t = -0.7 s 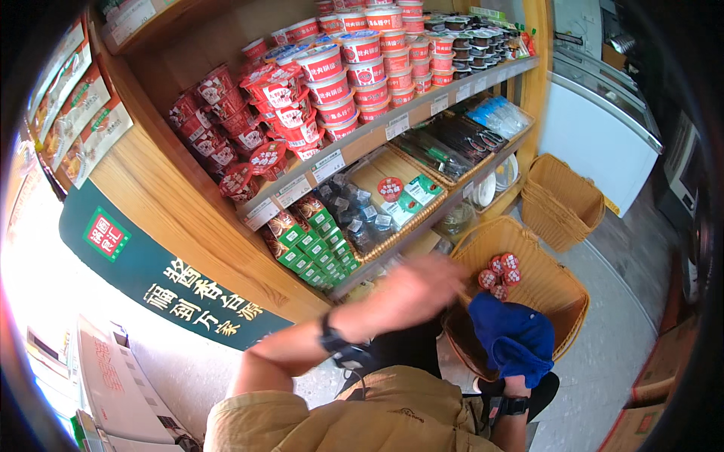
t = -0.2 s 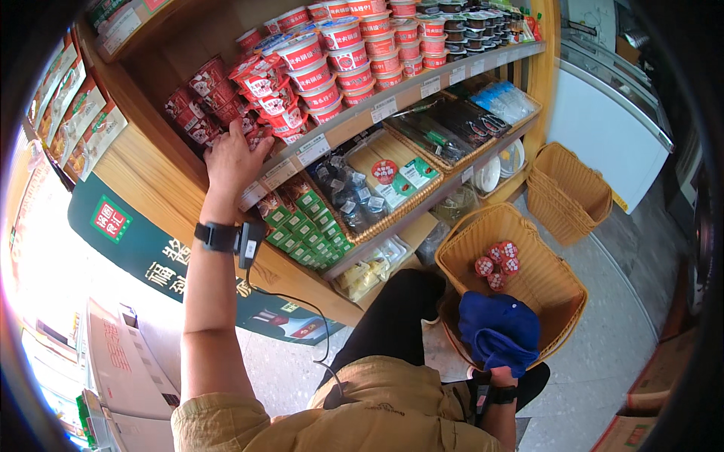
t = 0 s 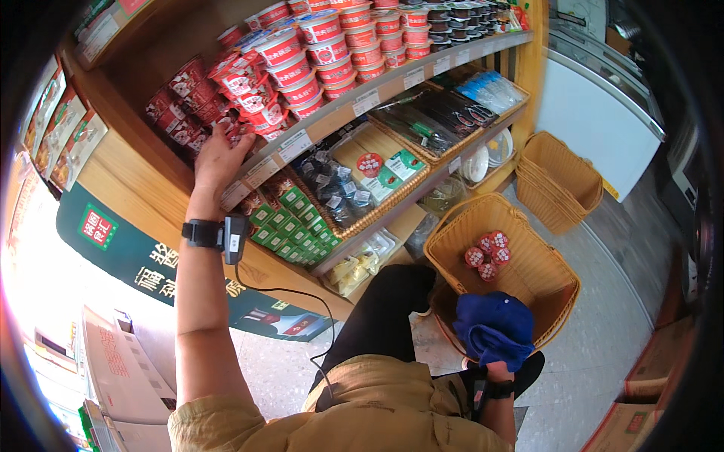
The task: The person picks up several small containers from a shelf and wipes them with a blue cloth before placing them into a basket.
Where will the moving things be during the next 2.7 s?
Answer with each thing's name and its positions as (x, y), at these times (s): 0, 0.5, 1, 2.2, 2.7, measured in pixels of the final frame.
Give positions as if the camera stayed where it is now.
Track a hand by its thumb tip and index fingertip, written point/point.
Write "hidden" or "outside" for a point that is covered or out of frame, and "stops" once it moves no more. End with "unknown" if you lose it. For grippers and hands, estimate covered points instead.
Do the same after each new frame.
small red-lidded sauce cup: (235, 131) (211, 130) (481, 298) (481, 285) (479, 288)
blue cloth: (494, 328) (489, 324) (478, 327) (481, 320) (486, 312)
left hand: (251, 134)/(225, 124) (224, 132)/(198, 119) (475, 326)/(492, 282) (471, 277)/(484, 287) (468, 267)/(482, 279)
right hand: (501, 320)/(494, 305) (495, 321)/(490, 304) (466, 298)/(480, 279) (476, 297)/(501, 281) (460, 298)/(494, 276)

